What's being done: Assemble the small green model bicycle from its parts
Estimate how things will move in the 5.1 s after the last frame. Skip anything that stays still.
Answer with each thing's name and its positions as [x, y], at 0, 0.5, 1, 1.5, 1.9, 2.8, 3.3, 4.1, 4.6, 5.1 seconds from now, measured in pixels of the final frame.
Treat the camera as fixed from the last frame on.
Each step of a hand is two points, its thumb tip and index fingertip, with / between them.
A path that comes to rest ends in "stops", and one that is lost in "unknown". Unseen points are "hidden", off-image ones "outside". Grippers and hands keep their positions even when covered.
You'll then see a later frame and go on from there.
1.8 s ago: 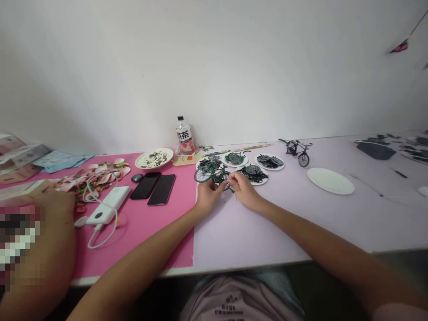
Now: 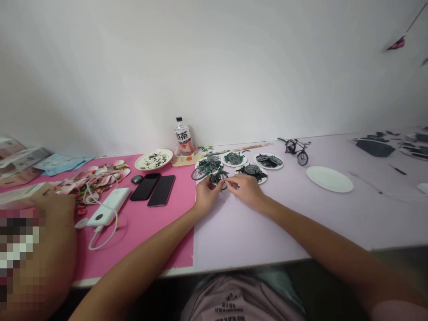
right hand: [227, 182]/[225, 185] [228, 183]/[231, 188] [229, 186]/[233, 189] [230, 183]/[229, 187] [230, 183]/[231, 188] [229, 184]/[232, 190] [228, 183]/[230, 189] [229, 183]/[228, 184] [228, 184]/[225, 183] [228, 183]/[224, 183]

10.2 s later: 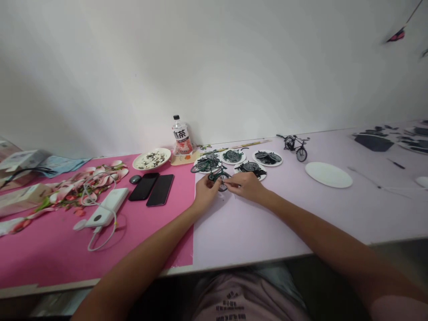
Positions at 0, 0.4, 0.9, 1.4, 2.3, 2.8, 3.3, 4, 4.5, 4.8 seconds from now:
right hand: [227, 183]/[223, 185] [227, 182]/[225, 185] [226, 181]/[224, 183] [226, 182]/[223, 183] [225, 182]/[223, 183] [227, 181]/[224, 184] [226, 180]/[227, 183] [229, 184]/[232, 187] [228, 184]/[233, 189] [228, 185]/[234, 191]

